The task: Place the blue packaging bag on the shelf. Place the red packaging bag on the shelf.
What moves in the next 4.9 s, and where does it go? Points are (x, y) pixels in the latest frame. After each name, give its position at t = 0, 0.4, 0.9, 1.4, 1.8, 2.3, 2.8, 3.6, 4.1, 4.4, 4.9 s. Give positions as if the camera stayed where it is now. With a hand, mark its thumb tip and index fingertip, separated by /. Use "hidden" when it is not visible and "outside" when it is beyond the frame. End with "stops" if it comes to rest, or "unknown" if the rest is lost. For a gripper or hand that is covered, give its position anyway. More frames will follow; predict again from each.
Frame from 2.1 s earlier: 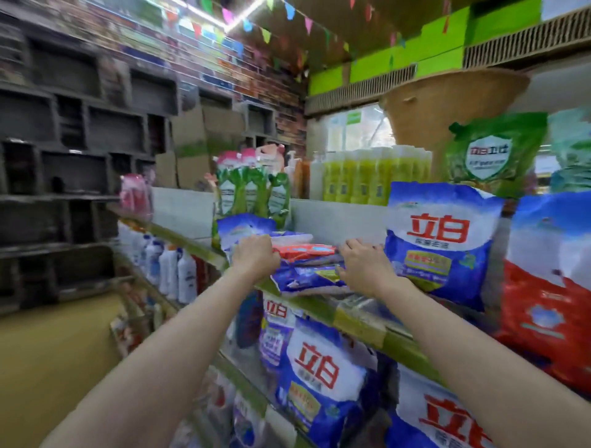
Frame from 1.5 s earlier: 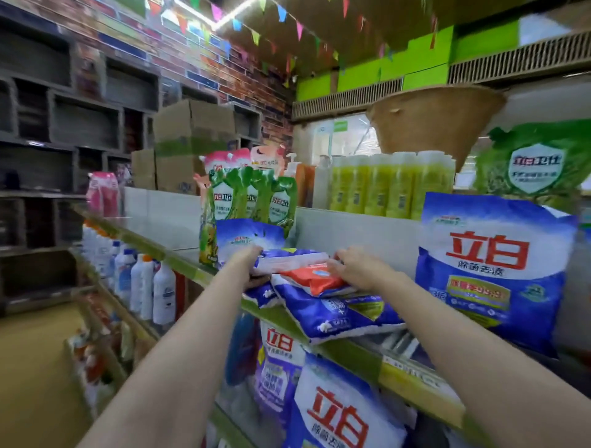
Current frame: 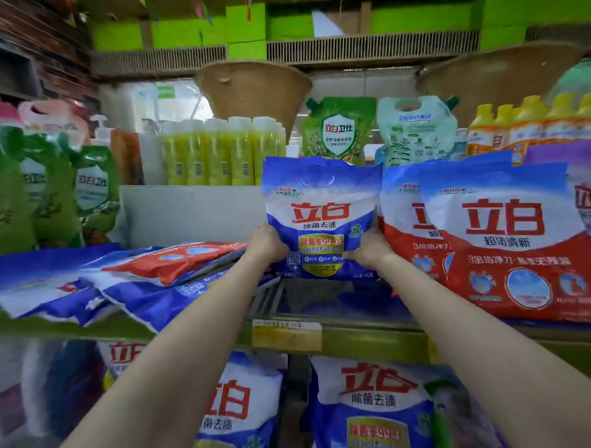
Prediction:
red detergent bag: (175, 260) (175, 260) (186, 261) (182, 252) (186, 178) (212, 210) stops
blue detergent bag: (171, 296) (171, 296) (171, 296) (171, 296) (171, 296) (171, 296) (180, 289) (183, 294) (274, 236) (366, 216) (354, 242)
left hand: (281, 242)/(273, 230) (232, 224)/(223, 216) (123, 267)/(121, 280) (124, 248)/(121, 243) (145, 205)/(138, 193) (181, 225)/(181, 228) (158, 253)/(142, 252) (118, 290)/(95, 314) (216, 264)/(206, 232) (287, 251)/(277, 218) (306, 272)/(295, 259)
right hand: (344, 253)/(368, 233) (303, 229)/(298, 216) (224, 239)/(226, 248) (222, 245)/(230, 254) (230, 192)/(233, 184) (239, 232)/(238, 233) (220, 253)/(240, 253) (231, 256)/(247, 258) (286, 238)/(289, 226) (357, 245)/(358, 211) (389, 261)/(400, 251)

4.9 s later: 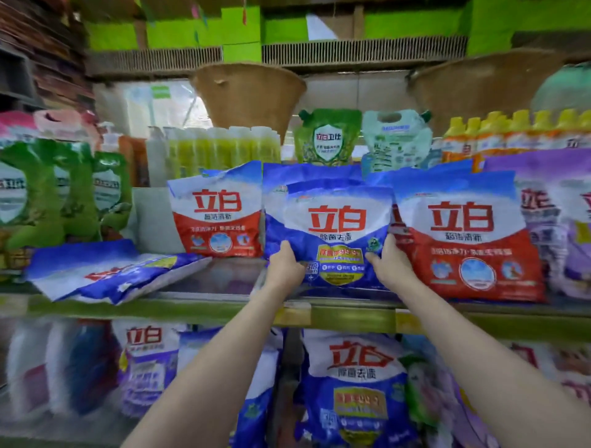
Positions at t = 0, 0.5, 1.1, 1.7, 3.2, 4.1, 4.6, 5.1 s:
red detergent bag: (218, 212) (218, 212) (218, 212) (218, 212) (218, 212) (193, 217) (256, 187) (509, 230)
blue detergent bag: (334, 236) (312, 240) stops
blue detergent bag: (115, 274) (115, 274) (125, 268) (158, 237) (313, 238) stops
left hand: (298, 263)/(290, 253) (231, 250)/(224, 247) (126, 262)/(122, 282) (130, 262)/(124, 238) (230, 246)/(222, 258) (159, 210)/(159, 208) (217, 194)/(217, 190) (460, 232)/(453, 222)
right hand: (369, 253)/(378, 245) (275, 251)/(279, 235) (187, 273)/(193, 267) (219, 244)/(226, 261) (246, 251)/(246, 247) (235, 241)/(255, 248) (276, 231)/(279, 213) (541, 285)/(543, 262)

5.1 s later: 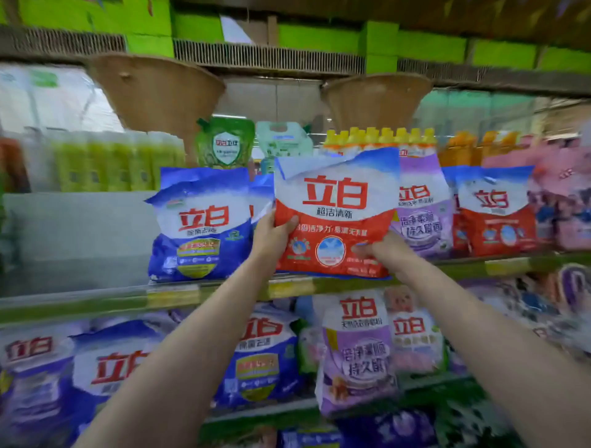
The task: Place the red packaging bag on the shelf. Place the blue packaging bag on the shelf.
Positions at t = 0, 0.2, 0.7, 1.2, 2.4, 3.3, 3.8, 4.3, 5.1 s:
red detergent bag: (336, 214) (354, 188) (346, 222) stops
blue detergent bag: (200, 228) (200, 228) (200, 228) (200, 228) (203, 232) (204, 235) (205, 236) (166, 234) (162, 229)
left hand: (299, 217)/(297, 210) (316, 198)/(313, 194) (320, 231)/(307, 232) (320, 276)/(314, 252) (173, 213)/(172, 218) (175, 192)/(170, 188) (176, 189)/(176, 187) (140, 183)/(136, 180) (205, 202)/(207, 201)
right hand: (351, 249)/(357, 234) (363, 228)/(369, 215) (365, 250)/(366, 243) (385, 276)/(395, 248) (243, 217)/(240, 220) (228, 189)/(233, 183) (228, 189)/(224, 183) (199, 186)/(194, 173) (222, 209)/(225, 212)

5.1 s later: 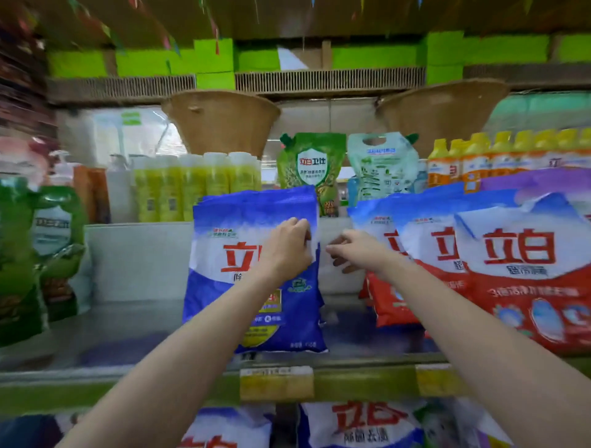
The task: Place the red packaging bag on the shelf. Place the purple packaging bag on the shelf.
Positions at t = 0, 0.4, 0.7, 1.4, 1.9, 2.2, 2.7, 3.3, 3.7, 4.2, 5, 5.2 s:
red detergent bag: (526, 272) (526, 272) (519, 275) (456, 271) (426, 281) (426, 283) (417, 254) (392, 274) (395, 278) (415, 270) (406, 264) (397, 269)
red detergent bag: (434, 254) (434, 254) (434, 254) (433, 218) (433, 196) (430, 198) (424, 174) (400, 191) (409, 199) (402, 199) stops
red detergent bag: (386, 268) (386, 268) (386, 268) (386, 268) (434, 188) (432, 191) (425, 170) (404, 184) (411, 187) (406, 188) stops
left hand: (304, 237)/(304, 234) (403, 230)/(406, 227) (484, 237)/(451, 225) (426, 215)/(430, 209) (395, 226)/(388, 216) (397, 228)/(392, 222) (385, 198)/(385, 202) (368, 218)/(351, 201) (391, 242)/(367, 197) (437, 351)/(435, 270) (438, 331)/(430, 280) (494, 297)/(467, 284)
right hand: (324, 245)/(329, 249) (444, 204)/(438, 203) (545, 213)/(537, 192) (491, 209)/(489, 208) (466, 225)/(471, 211) (462, 223)/(459, 201) (448, 187)/(445, 185) (426, 208)/(436, 192) (430, 234)/(447, 203) (488, 336)/(455, 268) (477, 333)/(468, 282) (528, 323)/(504, 299)

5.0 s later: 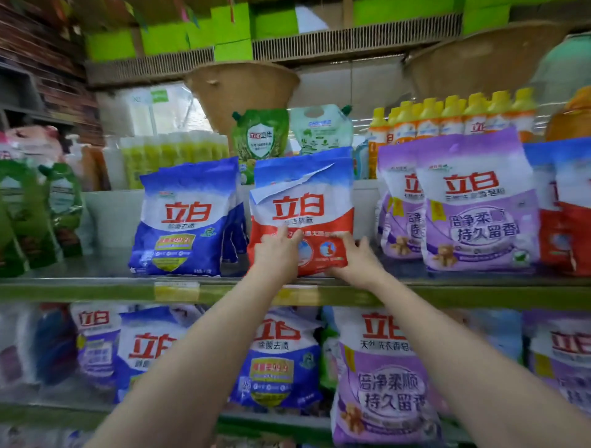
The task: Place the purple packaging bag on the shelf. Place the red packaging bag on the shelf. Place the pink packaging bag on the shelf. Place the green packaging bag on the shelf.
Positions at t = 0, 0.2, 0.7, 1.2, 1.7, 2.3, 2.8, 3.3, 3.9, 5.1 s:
purple soap powder bag: (477, 203) (477, 203) (465, 207) (420, 207) (407, 207) (407, 207) (407, 207) (407, 207) (407, 207) hidden
red detergent bag: (574, 208) (574, 208) (574, 208) (574, 208) (574, 208) (573, 215) (553, 215) (586, 211) stops
left hand: (291, 264)/(297, 229) (328, 240)/(319, 232) (445, 183)/(429, 186) (400, 181)/(388, 181) (503, 183)/(498, 177) (574, 200)/(571, 209) (527, 209)/(523, 213) outside outside outside
right hand: (322, 267)/(332, 232) (357, 260)/(354, 245) (505, 191)/(507, 190) (465, 191)/(458, 184) (545, 191)/(556, 193) outside outside outside outside outside

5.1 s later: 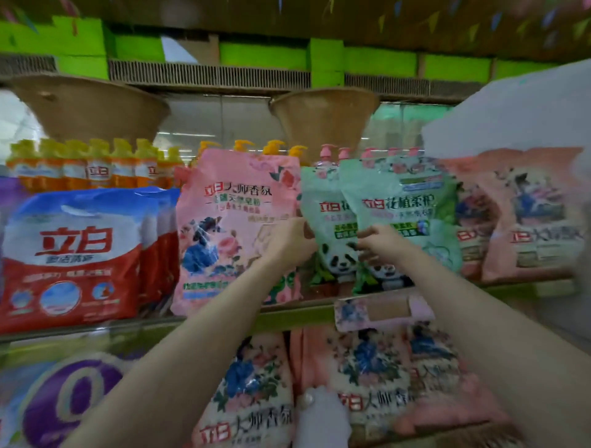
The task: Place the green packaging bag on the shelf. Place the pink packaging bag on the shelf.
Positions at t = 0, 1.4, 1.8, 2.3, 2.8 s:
peach-pink floral detergent bag: (536, 214) (536, 214) (518, 216) (490, 211) (468, 216)
left hand: (313, 240)/(311, 240) (369, 229)/(361, 218) (494, 228)/(486, 237) (486, 201)/(483, 202) (465, 216)/(456, 215)
right hand: (359, 244)/(357, 240) (426, 231)/(427, 233) (576, 216)/(570, 228) (553, 217)/(544, 214) (535, 226)/(526, 208)

